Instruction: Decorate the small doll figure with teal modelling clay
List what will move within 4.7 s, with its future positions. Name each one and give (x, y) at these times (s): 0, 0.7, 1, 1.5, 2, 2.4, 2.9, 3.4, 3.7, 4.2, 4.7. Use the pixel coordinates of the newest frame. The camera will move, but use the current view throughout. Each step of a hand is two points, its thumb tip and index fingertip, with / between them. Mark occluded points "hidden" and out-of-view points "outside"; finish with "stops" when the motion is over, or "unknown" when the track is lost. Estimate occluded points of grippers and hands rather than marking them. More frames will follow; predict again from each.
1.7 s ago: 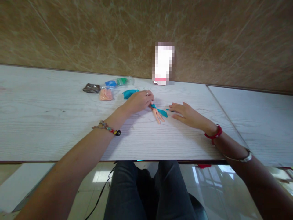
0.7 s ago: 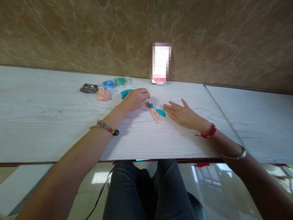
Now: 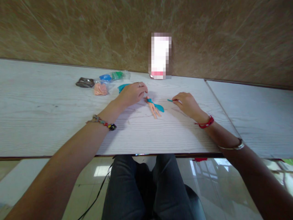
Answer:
small thin strip of teal clay: (171, 101) (172, 101) (173, 101) (172, 102) (172, 105) (172, 105) (175, 107) (175, 106) (173, 105) (174, 103) (170, 104)
right hand: (172, 101)/(170, 102) (176, 104)/(170, 104) (176, 103)/(172, 103) (175, 106)/(173, 109) (178, 106)/(172, 106) (183, 108)/(172, 110) (179, 107)/(168, 105) (180, 104)/(169, 103) (177, 105)/(167, 103) (179, 100)/(170, 101) (170, 102)/(166, 101)

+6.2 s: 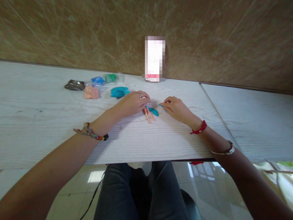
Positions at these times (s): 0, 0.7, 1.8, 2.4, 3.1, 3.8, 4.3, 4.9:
small thin strip of teal clay: (162, 106) (160, 109) hidden (167, 111) (166, 112) (165, 108) (166, 107) (162, 109)
left hand: (146, 103)/(150, 103) (144, 100)/(149, 100) (149, 97)/(149, 99) (148, 98)/(148, 100) (148, 99)/(147, 101) (148, 101)/(148, 102) stops

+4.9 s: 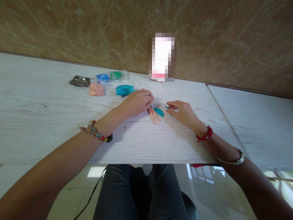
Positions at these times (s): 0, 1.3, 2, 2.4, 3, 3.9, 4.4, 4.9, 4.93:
left hand: (152, 101)/(152, 102) (153, 103)/(154, 103) (150, 98)/(154, 96) (142, 93)/(149, 93) (147, 96)/(152, 96) (146, 97)/(150, 97) stops
right hand: (167, 110)/(164, 106) (165, 110)/(163, 112) (167, 111)/(162, 109) (165, 111)/(161, 113) (170, 107)/(166, 108) (172, 110)/(167, 110) (170, 115)/(166, 104) (168, 116)/(163, 110) (168, 115)/(164, 108)

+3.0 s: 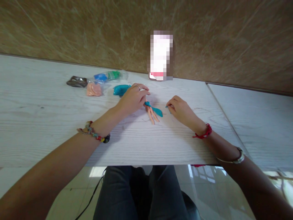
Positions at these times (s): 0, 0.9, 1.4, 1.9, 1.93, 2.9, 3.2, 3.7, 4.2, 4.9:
right hand: (169, 106)/(165, 108) (171, 110)/(167, 110) (169, 115)/(165, 104) (167, 116)/(162, 109) (168, 115)/(163, 108) (168, 115)/(160, 108) (173, 109)/(166, 103) (170, 114)/(165, 107) (169, 116)/(167, 105) (172, 115)/(168, 105)

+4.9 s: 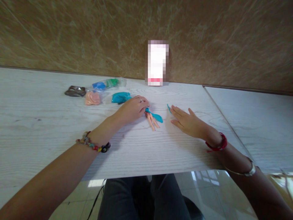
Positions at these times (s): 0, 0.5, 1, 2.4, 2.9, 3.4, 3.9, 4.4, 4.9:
left hand: (145, 107)/(149, 107) (145, 107)/(150, 108) (146, 108)/(149, 109) (145, 106)/(149, 107) (159, 113)/(160, 112) (158, 108)/(161, 105) (157, 108)/(161, 106) (147, 98)/(150, 99) (155, 105)/(156, 105)
right hand: (172, 120)/(168, 110) (173, 108)/(169, 110) (171, 120)/(169, 110) (173, 115)/(167, 108) (168, 117)/(162, 110) (168, 112)/(162, 111) (167, 110)/(162, 108) (164, 111)/(159, 110) (164, 108)/(159, 110)

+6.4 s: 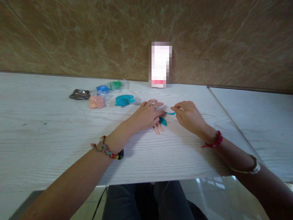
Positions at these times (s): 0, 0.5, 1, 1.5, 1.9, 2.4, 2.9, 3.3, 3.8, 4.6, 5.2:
small thin strip of teal clay: (170, 114) (170, 112) (171, 112) (169, 112) (173, 112) (168, 112) (168, 111) (172, 113) (169, 112) (172, 113) (177, 113)
left hand: (158, 116)/(165, 116) (157, 110)/(161, 109) (157, 111)/(164, 108) (163, 116)/(165, 114) (163, 116)/(166, 114) (163, 115)/(164, 114) (163, 113)/(165, 111) (163, 114)/(165, 113) (164, 116)/(167, 115) (168, 115)/(168, 112) (169, 118)/(170, 113)
right hand: (176, 112)/(169, 112) (174, 113)/(164, 112) (178, 110)/(169, 108) (176, 116)/(169, 117) (180, 112)/(170, 110) (175, 115)/(167, 117) (174, 115)/(166, 115) (180, 111)/(170, 108) (178, 115)/(168, 115) (180, 114)/(174, 117) (186, 115)/(183, 117)

